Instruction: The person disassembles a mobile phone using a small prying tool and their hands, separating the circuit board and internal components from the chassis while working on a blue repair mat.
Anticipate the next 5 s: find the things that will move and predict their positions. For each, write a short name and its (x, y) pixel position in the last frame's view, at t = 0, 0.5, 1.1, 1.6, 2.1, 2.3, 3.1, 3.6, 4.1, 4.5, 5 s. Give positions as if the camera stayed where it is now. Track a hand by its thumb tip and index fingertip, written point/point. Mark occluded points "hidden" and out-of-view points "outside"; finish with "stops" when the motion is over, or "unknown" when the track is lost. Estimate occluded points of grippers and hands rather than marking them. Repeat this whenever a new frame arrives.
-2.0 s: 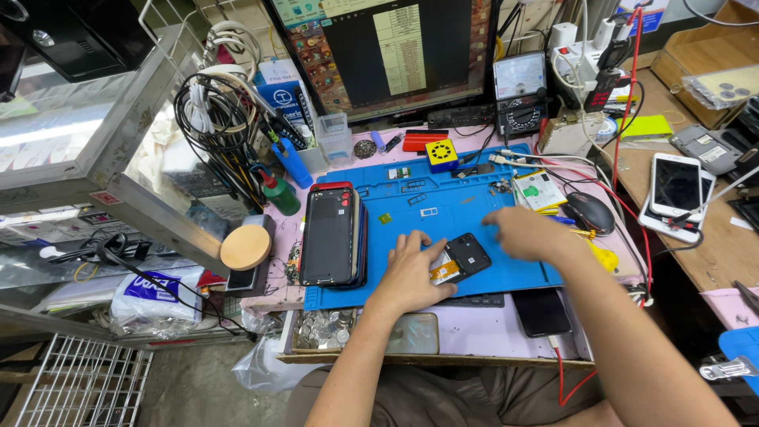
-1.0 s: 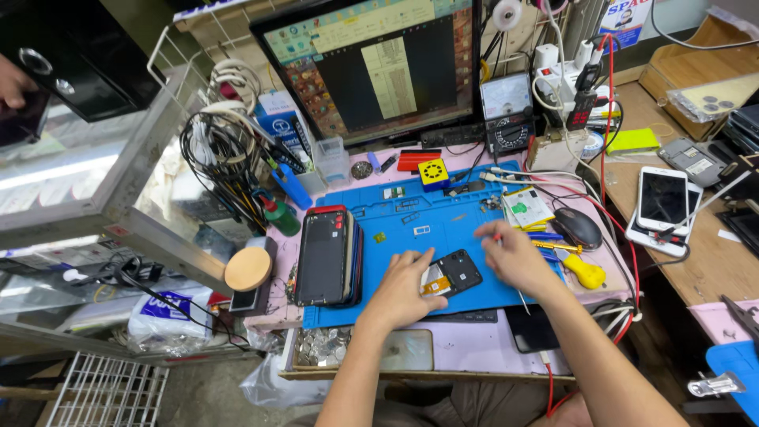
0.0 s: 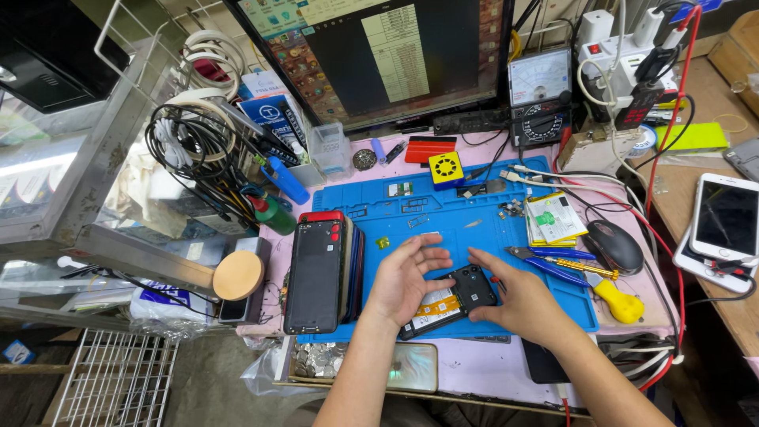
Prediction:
opened black phone chassis: (448, 302) (452, 327) (453, 360) (453, 360) (453, 360) (453, 360) (451, 333) (450, 334) (449, 337) (444, 332) (450, 329)
red-capped precision screwdriver: (499, 285) (507, 314) (642, 367) (756, 383) hidden hidden hidden hidden (521, 335) stops
yellow-handled prying tool: (617, 300) (617, 300) (618, 297) (619, 295) (475, 248) (454, 256) (522, 254) (522, 249) (533, 245) (518, 250) (529, 247)
left hand: (415, 239)/(438, 240) (419, 245)/(441, 249) (527, 277)/(541, 266) (606, 306)/(622, 279) (464, 267)/(464, 249) (442, 277)/(444, 260) (462, 329)/(454, 272) (463, 330)/(454, 271) (465, 330)/(457, 273) (462, 328)/(456, 271) (454, 330)/(454, 274)
right hand: (471, 323)/(470, 246) (476, 325)/(477, 250) (626, 247)/(617, 225) (699, 242)/(700, 222) (571, 301)/(548, 265) (542, 286)/(515, 258) (531, 252)/(522, 258) (531, 250)/(526, 258) (541, 246)/(537, 242) (510, 262)/(525, 244) (526, 260)/(538, 242)

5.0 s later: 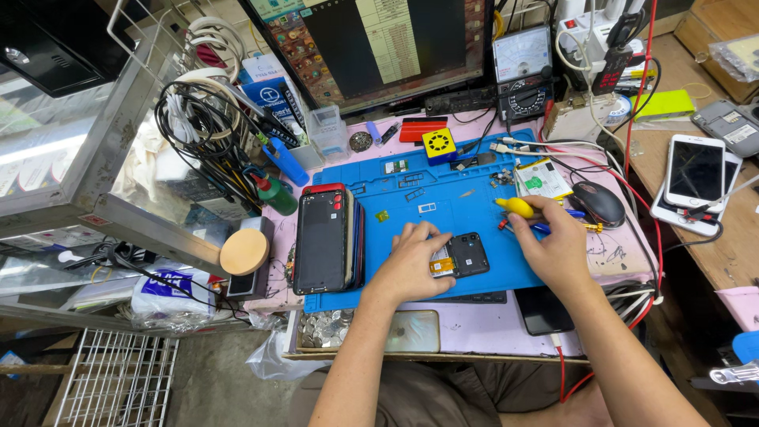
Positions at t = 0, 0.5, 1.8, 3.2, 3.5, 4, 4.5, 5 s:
opened black phone chassis: (448, 259) (440, 254) (449, 285) (443, 257) stops
yellow-handled prying tool: (516, 208) (498, 269) (475, 293) (521, 257) (569, 222) (562, 213) stops
black motherboard cover plate: (468, 254) (453, 245) (455, 252) (471, 235) (471, 235) (477, 229) (413, 192) (402, 188)
left hand: (450, 288)/(448, 238) (450, 281)/(432, 231) (451, 284)/(424, 246) (453, 285)/(427, 230) (445, 286)/(437, 228) (484, 243)/(466, 206) (415, 203)/(413, 183) (451, 211)/(447, 212)
right hand: (514, 217)/(524, 200) (487, 276)/(498, 260) (478, 299)/(476, 277) (512, 257)/(514, 240) (553, 222)/(562, 209) (550, 214)/(558, 202) (557, 215)/(567, 189) (568, 214)/(574, 197)

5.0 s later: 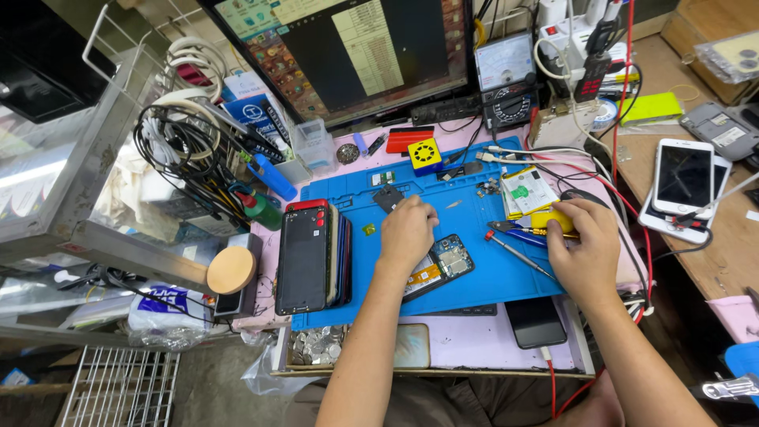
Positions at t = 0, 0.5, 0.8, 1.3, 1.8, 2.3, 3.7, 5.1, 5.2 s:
opened black phone chassis: (429, 269) (429, 269) (427, 265) (431, 275) (433, 272) (445, 271) (455, 272) stops
red-capped precision screwdriver: (521, 257) (521, 257) (508, 249) (491, 224) (490, 219) (486, 219) stops
phone circuit board: (453, 256) (453, 256) (450, 256) (459, 272) (457, 269) (460, 270) (466, 271) stops
left hand: (436, 221)/(433, 222) (409, 208)/(402, 206) (432, 275)/(413, 239) (437, 307)/(431, 254) (440, 297)/(432, 265) (448, 294)/(440, 271) (448, 298)/(448, 273) (450, 299)/(454, 285) (451, 299)/(455, 286)
right hand: (552, 223)/(558, 205) (563, 220)/(563, 209) (510, 265)/(520, 245) (492, 217)/(491, 205) (495, 219)/(488, 201) (491, 220)/(483, 202) stops

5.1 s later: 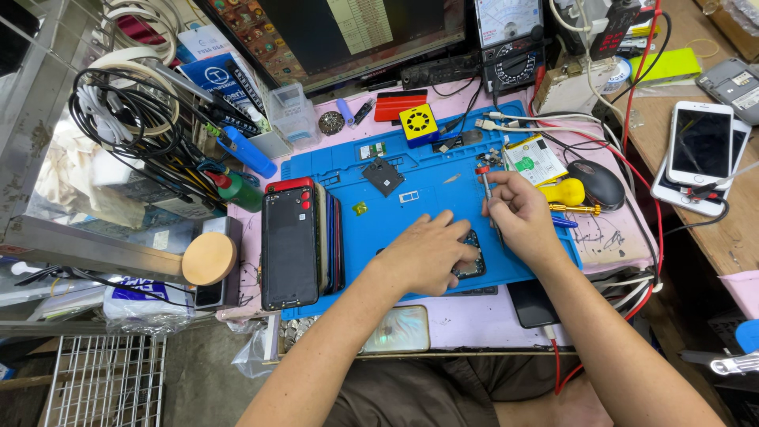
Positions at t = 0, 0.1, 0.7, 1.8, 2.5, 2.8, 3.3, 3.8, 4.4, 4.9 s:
opened black phone chassis: (459, 259) (459, 259) (455, 259) (456, 260) (445, 261) (442, 258) (428, 238) (427, 245) (436, 236) (439, 250)
red-capped precision screwdriver: (490, 202) (489, 202) (491, 201) (491, 201) (497, 194) (514, 199) (459, 275) (454, 279) (472, 275) (467, 290)
phone circuit board: (470, 257) (470, 258) (467, 258) (467, 257) (468, 259) (462, 253) hidden hidden (399, 215) (385, 214)
left hand: (452, 289)/(456, 274) (453, 289)/(457, 274) (447, 290)/(462, 266) (444, 284)/(439, 269) (463, 291)/(446, 227) (461, 286)/(442, 232) (410, 217)/(414, 181) (378, 212)/(403, 185) (381, 215)/(393, 180) (425, 218)/(390, 189)
right hand: (493, 203)/(485, 180) (493, 203)/(485, 181) (494, 202)/(486, 180) (493, 203)/(485, 180) (496, 201)/(493, 173) (501, 208)/(498, 194) (422, 297)/(437, 226) (426, 294)/(439, 247) (445, 288)/(448, 248) (456, 281)/(447, 256)

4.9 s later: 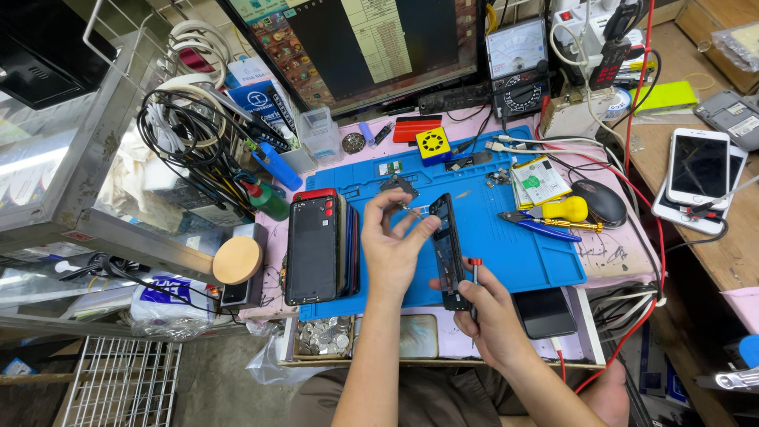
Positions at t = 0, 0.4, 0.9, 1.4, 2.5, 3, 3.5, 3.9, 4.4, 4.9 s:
opened black phone chassis: (449, 253) (444, 252) (450, 256) (442, 257) (441, 271) (440, 252) (435, 270) (434, 264) (418, 267) (418, 267)
red-capped precision screwdriver: (476, 291) (471, 290) (478, 281) (473, 275) (438, 325) (522, 279) (467, 234) (467, 189) (469, 192) hidden
phone circuit board: (401, 216) (416, 208) (406, 214) (414, 207) hidden hidden hidden hidden (430, 224) (440, 207)
left hand: (437, 220)/(405, 194) (439, 215)/(416, 176) (422, 213)/(411, 192) (414, 204)/(404, 177) (451, 297)/(421, 270) (429, 283)/(418, 256) (414, 289)/(414, 273) (413, 284)/(412, 269) (420, 214)/(426, 194) (433, 220)/(422, 190)
right hand: (465, 281)/(457, 259) (464, 284)/(447, 262) (473, 279)/(450, 258) (471, 277)/(442, 258) (417, 311)/(416, 308) (499, 281)/(496, 261) (458, 244)/(461, 236) (467, 202)/(470, 194) (472, 202)/(464, 194) (456, 217)/(454, 179)

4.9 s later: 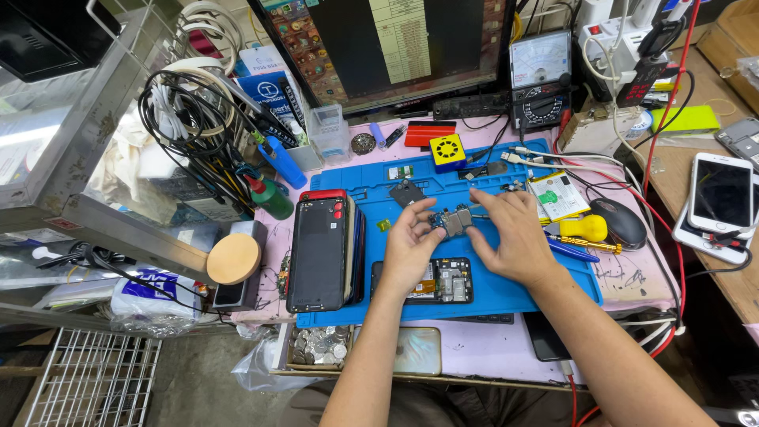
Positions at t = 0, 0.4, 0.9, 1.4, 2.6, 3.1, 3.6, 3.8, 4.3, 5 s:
left hand: (445, 233)/(435, 201) (447, 235)/(441, 202) (441, 230)/(439, 202) (445, 231)/(444, 222) (445, 233)/(443, 225) (445, 234)/(442, 229) (447, 233)/(439, 221) (446, 233)/(444, 226) (416, 218)/(412, 207) (454, 220)/(452, 213)
right hand: (472, 232)/(473, 193) (464, 240)/(462, 201) (464, 240)/(469, 201) (462, 244)/(466, 205) (463, 245)/(464, 209) (464, 246)/(463, 212) (466, 242)/(469, 207) (466, 240)/(471, 204) (466, 240)/(471, 204) (472, 244)/(469, 209)

